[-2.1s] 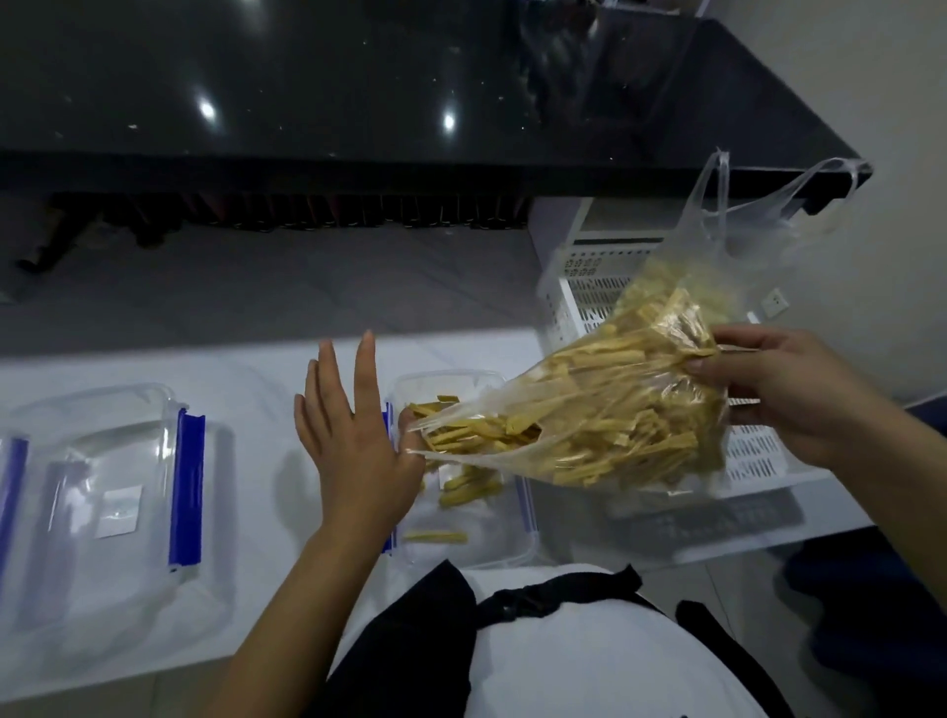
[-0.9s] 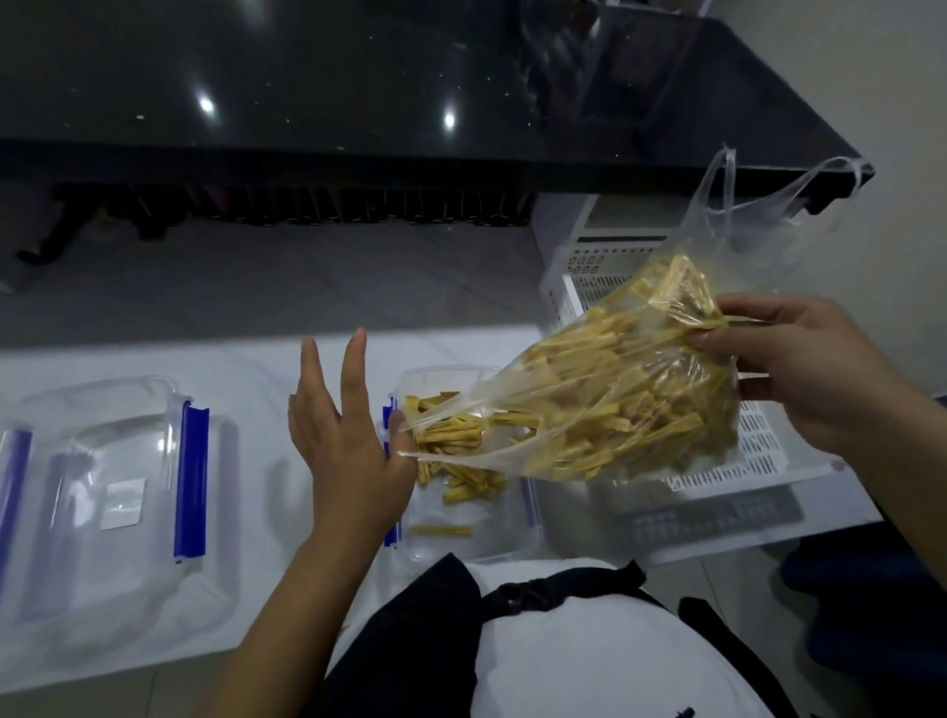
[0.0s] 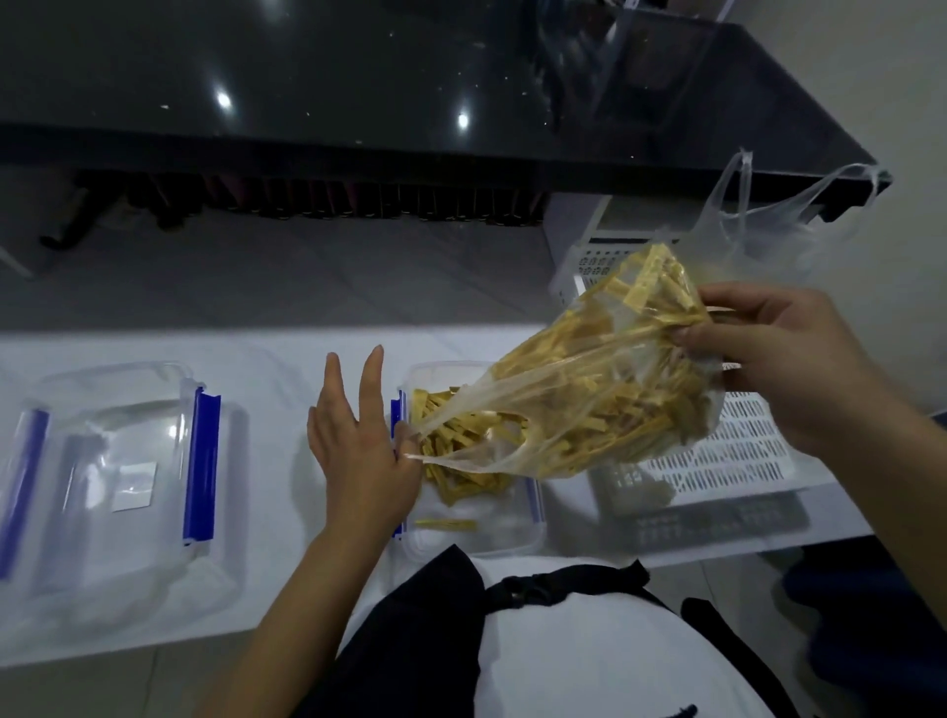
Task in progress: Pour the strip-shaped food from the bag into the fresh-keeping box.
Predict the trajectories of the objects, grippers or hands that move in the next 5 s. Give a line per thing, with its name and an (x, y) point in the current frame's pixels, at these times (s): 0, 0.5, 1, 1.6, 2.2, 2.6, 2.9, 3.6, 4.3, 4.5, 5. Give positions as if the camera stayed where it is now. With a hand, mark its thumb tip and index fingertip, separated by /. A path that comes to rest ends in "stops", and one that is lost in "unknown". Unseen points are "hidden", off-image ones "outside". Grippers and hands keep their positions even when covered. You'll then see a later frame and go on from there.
clear plastic bag for yellow food strips: (595, 382) (569, 387) (570, 381) (517, 409) (477, 460) (492, 458) (491, 460) (457, 397) (467, 389) (460, 386) (473, 385)
small clear box with blue latches: (469, 468) (469, 468) (469, 468) (469, 468) (469, 468) (469, 468) (473, 466) (456, 454) stops
left hand: (404, 421)/(375, 350) (405, 436)/(386, 354) (409, 430)/(390, 353) (412, 450)/(416, 377) (399, 453)/(391, 385) (407, 370)/(424, 343) (415, 375)/(427, 357) (381, 465)/(354, 426) (423, 395)/(423, 381) (400, 370)/(403, 353) (379, 340)/(384, 324)
right hand: (668, 334)/(665, 305) (657, 333)/(648, 310) (664, 313)/(655, 286) (556, 352)/(540, 318) (484, 456)/(469, 394) (595, 468)/(578, 418) (602, 488)/(596, 426) (562, 389)/(549, 383) (506, 315)/(510, 314) (544, 316)/(548, 313) (585, 299)/(585, 292)

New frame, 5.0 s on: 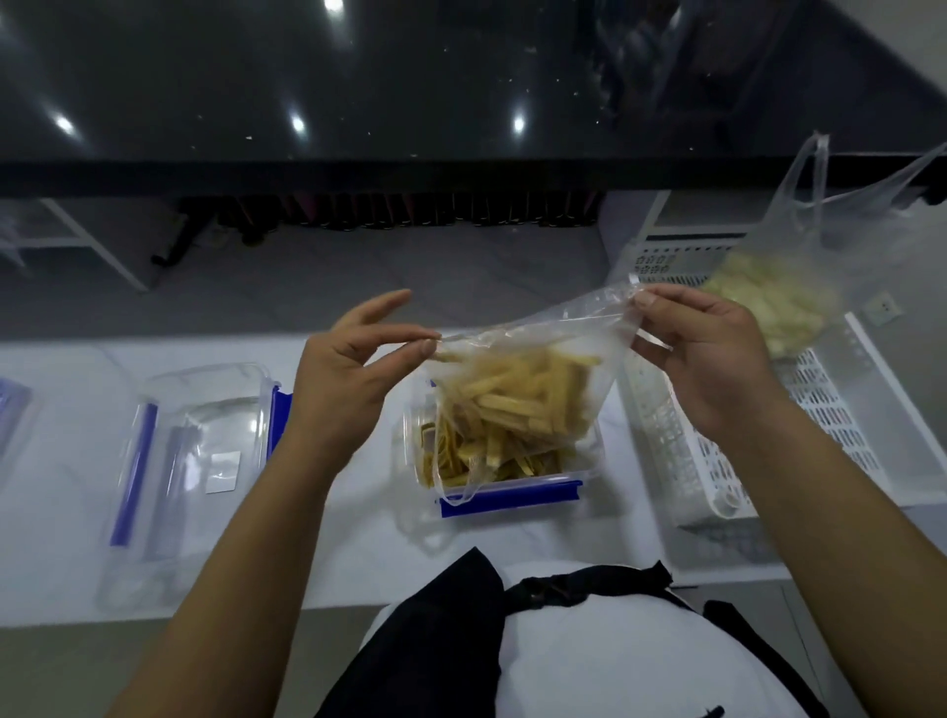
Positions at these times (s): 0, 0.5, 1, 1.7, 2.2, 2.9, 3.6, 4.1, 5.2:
clear plastic bag for yellow food strips: (521, 385) (519, 372) (520, 357) (518, 358) (509, 345) (512, 299) (510, 311) (527, 258) (473, 274)
left hand: (431, 341)/(435, 326) (431, 315)/(428, 288) (456, 346)/(465, 355) (490, 375)/(495, 339) (462, 399)/(460, 362) (427, 342)/(435, 336) (463, 375)/(460, 354) (441, 341)/(448, 335) (418, 341)/(428, 334)
right hand: (637, 299)/(637, 292) (596, 349)/(592, 326) (604, 334)/(597, 333) (583, 359)/(563, 364) (582, 376)/(574, 364) (595, 340)/(588, 332) (592, 345)/(584, 340) (604, 324)/(595, 320) (571, 376)/(560, 375)

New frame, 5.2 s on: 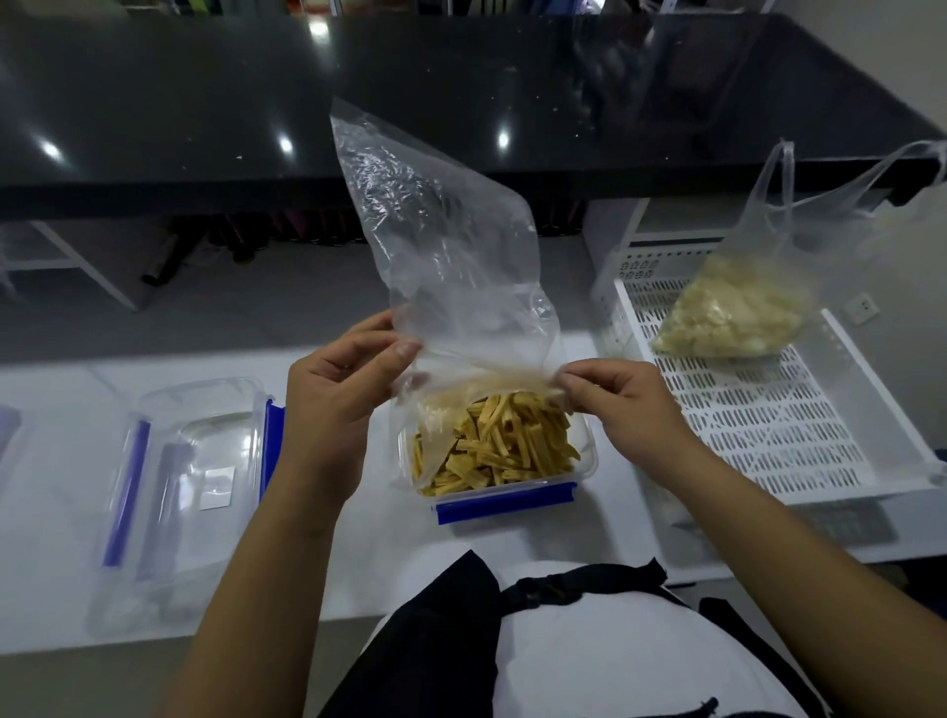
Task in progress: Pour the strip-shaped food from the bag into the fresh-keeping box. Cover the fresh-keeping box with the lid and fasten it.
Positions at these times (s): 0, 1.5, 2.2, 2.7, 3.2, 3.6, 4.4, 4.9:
clear plastic bag for yellow food strips: (462, 281) (469, 319) (845, 427) (871, 438) (747, 413) (787, 458) stops
left hand: (410, 347)/(420, 340) (394, 317)/(400, 304) (728, 419)/(748, 422) (796, 403)/(793, 407) (769, 457)/(743, 407) (789, 429)/(758, 372) (285, 707)/(212, 628) outside
right hand: (561, 379)/(550, 378) (576, 342)/(574, 334) outside outside (797, 452)/(769, 418) (834, 424)/(817, 388) (403, 661)/(382, 572) outside

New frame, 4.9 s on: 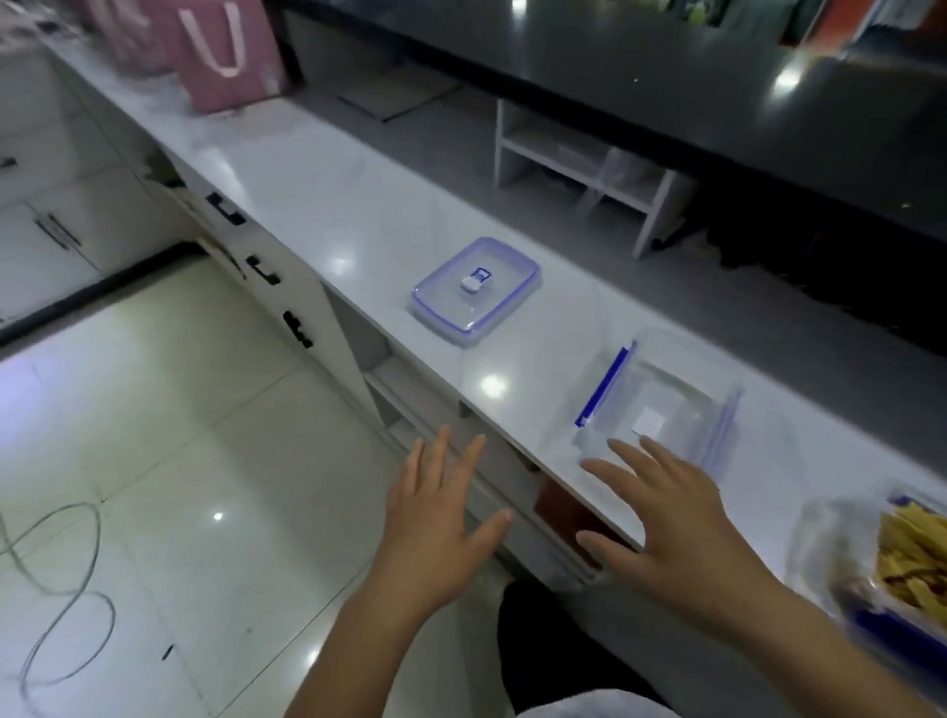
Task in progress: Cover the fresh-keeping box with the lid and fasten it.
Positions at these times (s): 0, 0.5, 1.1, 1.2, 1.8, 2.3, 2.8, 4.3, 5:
small clear box with blue latches: (910, 577) (910, 577) (910, 577) (910, 577) (910, 577) (910, 577) (910, 577) outside outside
small clear lid with blue rim and label: (476, 286) (476, 286) (476, 270) (475, 254) (615, 356) outside outside outside outside
left hand: (504, 501)/(475, 422) (431, 326)/(435, 267) (433, 309)/(452, 252) (428, 283)/(450, 231) (512, 383)/(579, 302) outside (891, 583)/(871, 505) (897, 536)/(901, 507) (915, 554)/(916, 501)
right hand: (574, 526)/(572, 453) (445, 347)/(489, 278) (419, 305)/(492, 271) (411, 293)/(494, 266) (564, 307)/(661, 352) outside outside outside (937, 581)/outside

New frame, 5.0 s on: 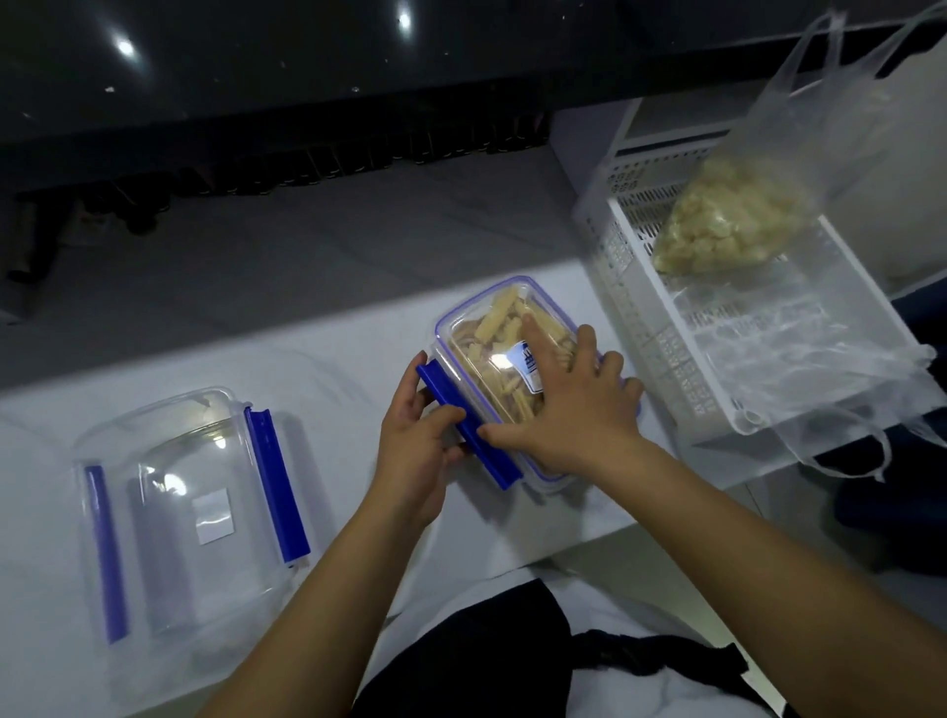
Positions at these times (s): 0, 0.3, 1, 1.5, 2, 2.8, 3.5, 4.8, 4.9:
small clear box with blue latches: (513, 388) (513, 398) (500, 386) (507, 375) (510, 375) (509, 377) (509, 387) (519, 433) (520, 434)
small clear lid with blue rim and label: (525, 378) (527, 391) (591, 438) (583, 472) (595, 450) (552, 427) (525, 379) (521, 424) (522, 426)
left hand: (463, 409)/(438, 355) (456, 415)/(438, 363) (451, 412)/(433, 368) (459, 405)/(439, 363) (461, 402)/(437, 362) (458, 406)/(436, 365) (448, 405)/(444, 362) (478, 451)/(443, 361) (477, 452)/(443, 360)
right hand: (480, 430)/(534, 321) (475, 445)/(539, 336) (549, 509)/(595, 382) (534, 529)/(584, 416) (541, 517)/(595, 385) (506, 478)/(563, 377) (476, 412)/(529, 340) (571, 428)/(581, 400) (571, 429)/(579, 399)

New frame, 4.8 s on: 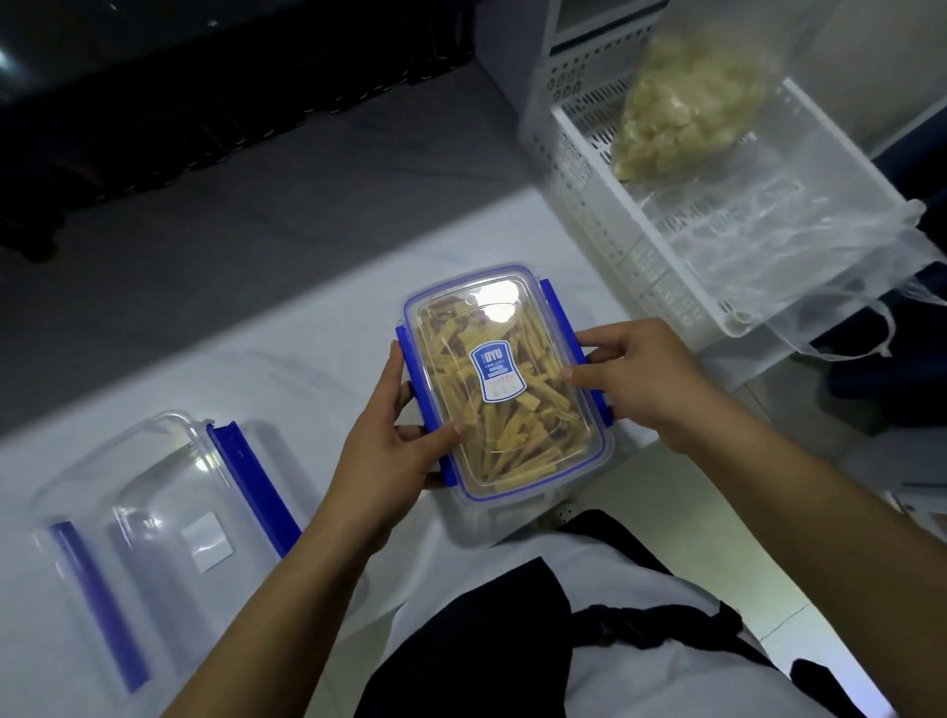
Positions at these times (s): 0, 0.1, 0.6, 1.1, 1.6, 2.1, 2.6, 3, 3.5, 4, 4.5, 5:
small clear box with blue latches: (503, 388) (504, 389) (503, 391) (511, 384) (514, 387) (517, 386) (517, 386) (517, 370) (512, 339) (507, 304) (500, 304) (496, 310)
small clear lid with blue rim and label: (503, 379) (504, 380) (503, 381) (514, 374) (516, 375) (516, 375) (516, 375) (517, 360) (521, 327) (661, 432) (635, 418) (585, 380)
left hand: (463, 418)/(404, 330) (462, 418)/(404, 330) (475, 437)/(406, 341) (425, 423)/(400, 365) (463, 438)/(428, 377) (475, 438)/(414, 365) (484, 436)/(436, 365) (439, 405)/(407, 362) (471, 408)/(462, 367) (482, 378)/(456, 338) (479, 373)/(450, 335) (468, 374)/(444, 335)
right hand: (556, 371)/(561, 339) (556, 372)/(559, 339) (549, 386)/(563, 344) (571, 392)/(579, 350) (576, 393)/(581, 351) (574, 394)/(578, 340) (569, 391)/(574, 345) (573, 365)/(579, 305) (470, 406)/(522, 269) (630, 515)/(642, 367) (608, 506)/(612, 356) (550, 463)/(571, 333)

